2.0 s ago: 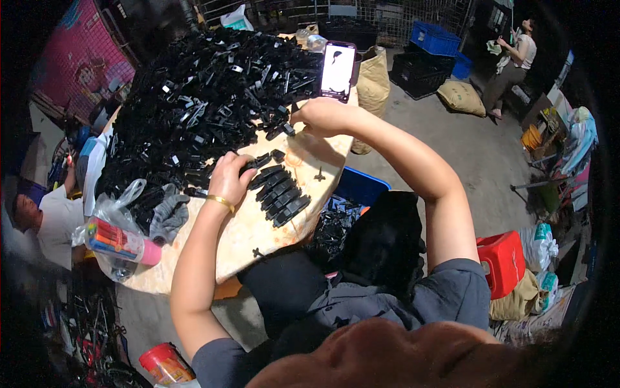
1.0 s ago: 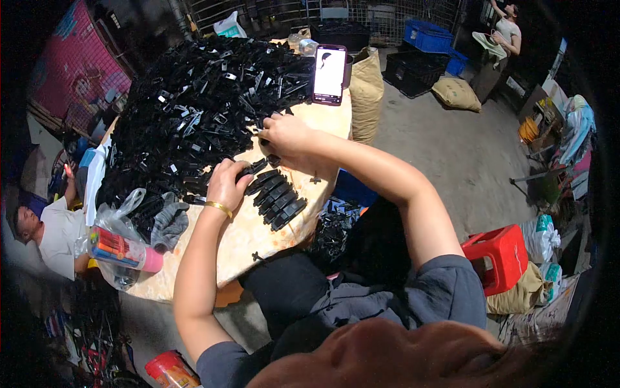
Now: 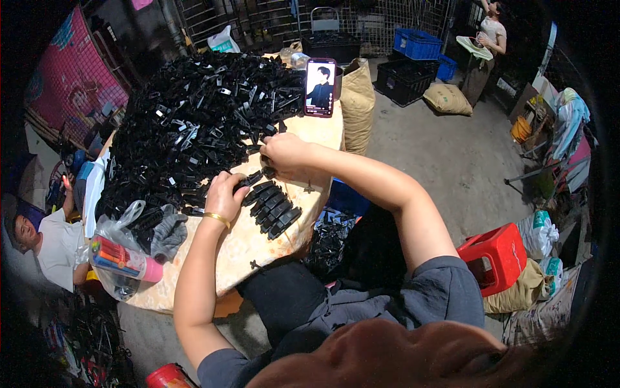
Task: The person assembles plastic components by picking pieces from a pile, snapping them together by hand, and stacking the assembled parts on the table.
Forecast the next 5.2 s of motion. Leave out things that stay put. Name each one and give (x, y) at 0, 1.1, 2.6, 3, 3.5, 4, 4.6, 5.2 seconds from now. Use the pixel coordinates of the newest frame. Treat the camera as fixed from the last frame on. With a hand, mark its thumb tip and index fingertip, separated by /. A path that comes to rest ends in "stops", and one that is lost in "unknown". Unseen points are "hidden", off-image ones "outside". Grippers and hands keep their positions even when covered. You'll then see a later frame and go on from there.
small black plastic cap: (264, 158) (260, 168) (250, 172) (261, 166) (275, 159) (263, 166) (260, 167) (261, 171)
long black plastic clip: hidden hidden hidden hidden hidden (228, 166) (256, 180) (249, 182)
left hand: (245, 189)/(241, 177) (245, 189)/(242, 178) (245, 185)/(238, 180) (242, 196)/(233, 191) (224, 176)/(218, 162) (225, 165)/(218, 154) (244, 191)/(242, 180) (248, 192)/(239, 183)
right hand: (270, 161)/(271, 155) (263, 170)/(259, 161) (256, 179)/(248, 169) (272, 174)/(267, 163) (273, 153)/(265, 151) (269, 166)/(263, 156) (266, 172)/(266, 164) (269, 175)/(264, 165)

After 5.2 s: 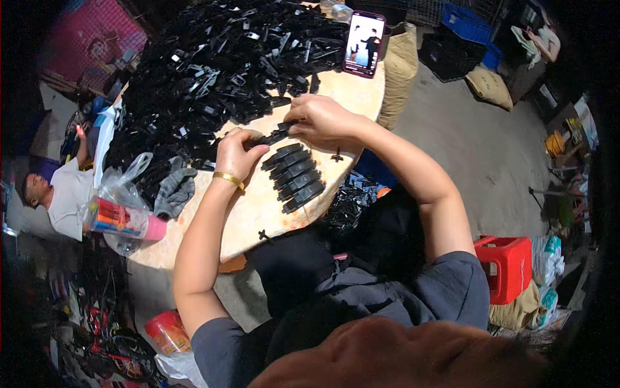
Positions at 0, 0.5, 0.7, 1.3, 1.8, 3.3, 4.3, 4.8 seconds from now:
long black plastic clip: (268, 140) (274, 147) (284, 156) stops
long black plastic clip: hidden hidden (229, 137) (236, 137) (267, 142) (273, 136) stops
left hand: (267, 149)/(258, 138) (273, 155)/(269, 145) (239, 152)/(235, 135) (238, 142)/(232, 119) (260, 149)/(254, 140) (270, 149)/(264, 140) (268, 146)/(262, 135) (267, 149)/(262, 141)
right hand: (293, 133)/(289, 121) (287, 141)/(283, 132) (284, 109)/(281, 97) (292, 117)/(286, 105) (286, 134)/(279, 122) (286, 97)/(285, 93) (287, 131)/(282, 119) (282, 143)/(277, 131)

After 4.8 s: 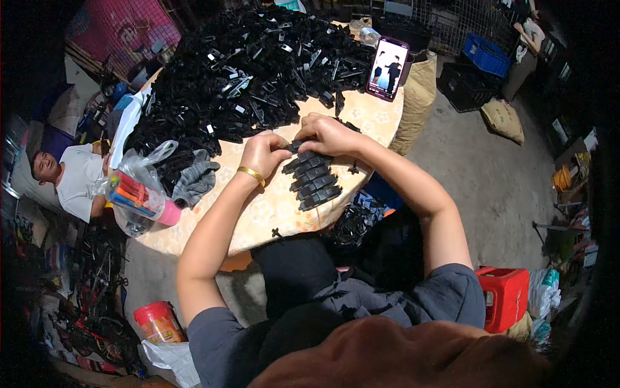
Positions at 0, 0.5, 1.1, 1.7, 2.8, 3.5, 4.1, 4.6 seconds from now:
long black plastic clip: (294, 146) (299, 162) stops
long black plastic clip: hidden (253, 132) (258, 133) (291, 143) (293, 151) (299, 153) stops
small black plastic cap: hidden hidden (287, 130) (317, 136) hidden hidden hidden hidden
long black plastic clip: hidden hidden hidden hidden hidden (269, 129) (263, 129) (291, 143)
left hand: (288, 156)/(284, 148) (242, 139)/(247, 126) (251, 141)/(252, 129) (282, 150)/(281, 140) (292, 157)/(287, 150) (278, 139)/(271, 122) (256, 131)/(253, 119) (283, 149)/(290, 134)
right hand: (303, 152)/(299, 141) (287, 133)/(284, 125) (293, 135)/(294, 130) (319, 143)/(317, 134) (305, 153)/(305, 143) (324, 126)/(328, 120) (326, 100)/(328, 97) (338, 95)/(336, 91)

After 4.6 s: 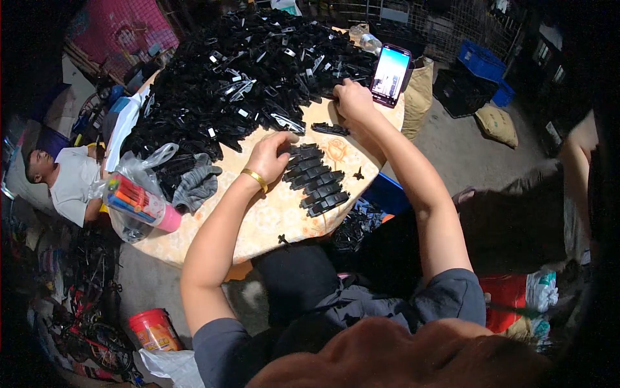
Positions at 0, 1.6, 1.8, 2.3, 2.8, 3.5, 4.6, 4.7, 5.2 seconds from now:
long black plastic clip: (294, 147) (307, 154) (304, 153) (306, 154) (307, 157) (320, 172) stops
long black plastic clip: hidden hidden hidden hidden hidden (294, 127) (300, 155) (301, 154) (314, 167)
left hand: (286, 154)/(293, 139) (302, 162)/(298, 152) (302, 162)/(297, 152) (302, 162)/(295, 155) (307, 163)/(301, 157) (284, 141)/(289, 127) (297, 163)/(296, 149) (296, 163)/(295, 151) (302, 164)/(299, 160)
right hand: (339, 100)/(338, 96) (314, 139)/(308, 140) (313, 148)/(308, 145) (332, 154)/(325, 142) (321, 159)/(314, 149) (313, 83)/(300, 76) (327, 154)/(321, 141) (326, 154)/(320, 142) (315, 157)/(314, 151)

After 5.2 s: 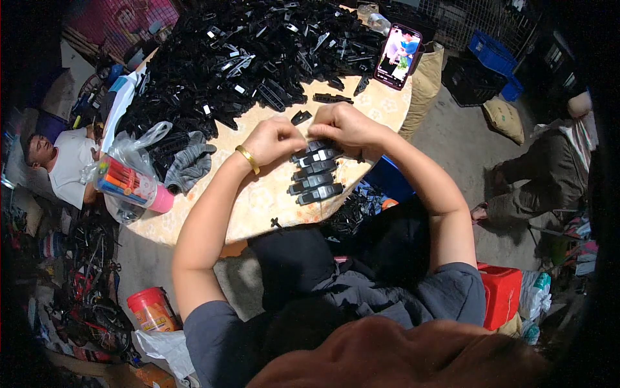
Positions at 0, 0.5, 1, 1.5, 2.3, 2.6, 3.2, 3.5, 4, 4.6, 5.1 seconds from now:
small black plastic cap: (301, 117) (304, 116) (323, 127) (321, 119) hidden hidden hidden hidden hidden hidden hidden
long black plastic clip: hidden (274, 104) (268, 117) (286, 128) (305, 140) (312, 149) stops
long black plastic clip: (332, 98) (332, 98) (332, 98) (332, 98) (332, 98) (305, 118) (302, 130) (295, 128) (287, 127) (289, 133) (300, 138)
small black plastic cap: hidden hidden hidden hidden hidden hidden hidden (314, 78) (313, 118) (305, 126) hidden
left hand: (300, 143)/(297, 138) (276, 117)/(278, 100) (273, 124)/(264, 118) (275, 127)/(283, 113) (297, 146)/(291, 138) (301, 132)/(302, 116) (292, 127)/(288, 126) (286, 119)/(282, 116) (294, 130)/(291, 117) (288, 139)/(280, 129) (296, 145)/(289, 140)
right hand: (314, 136)/(312, 130) (302, 124)/(295, 109) (324, 135)/(322, 123) (322, 129)/(323, 117) (311, 132)/(309, 121) (316, 120)/(315, 113) (319, 72)/(319, 71) (313, 83)/(312, 67) (317, 126)/(318, 115) (311, 134)/(310, 123) (310, 138)/(305, 129)

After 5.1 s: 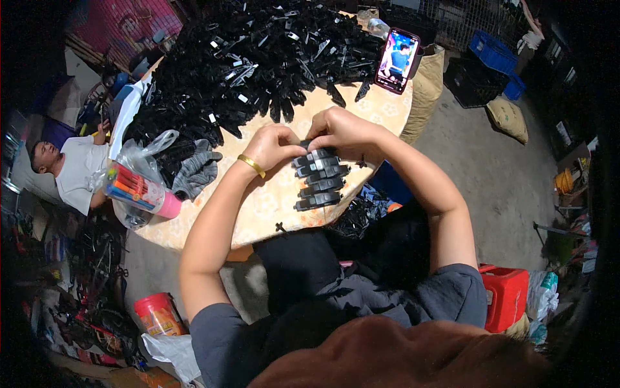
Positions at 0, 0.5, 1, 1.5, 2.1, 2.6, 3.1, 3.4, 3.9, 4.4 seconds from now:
long black plastic clip: hidden (281, 110) (301, 129) (293, 134) (308, 140) (303, 142) (314, 156) stops
small black plastic cap: hidden hidden (329, 124) (315, 127) (323, 129) hidden hidden hidden hidden hidden
long black plastic clip: hidden hidden hidden hidden hidden hidden (268, 112) (281, 119) (298, 139) (302, 139)
small black plastic cap: hidden hidden hidden hidden hidden hidden (336, 113) (331, 119) (318, 135) (317, 131)
left hand: (301, 152)/(294, 147) (284, 122)/(280, 117) (285, 126)/(287, 125) (279, 136)/(302, 125) (306, 148)/(307, 136) (299, 151)/(296, 141) (272, 120)/(265, 107) (275, 129)/(274, 124) (293, 146)/(289, 136) (298, 147)/(295, 138)
right hand: (315, 144)/(310, 136) (300, 103)/(300, 99) (333, 131)/(323, 121) (325, 134)/(319, 123) (328, 142)/(321, 131) (314, 147)/(310, 136) (337, 114)/(340, 108) (332, 122)/(333, 117) (325, 136)/(324, 130) (323, 139)/(319, 126)

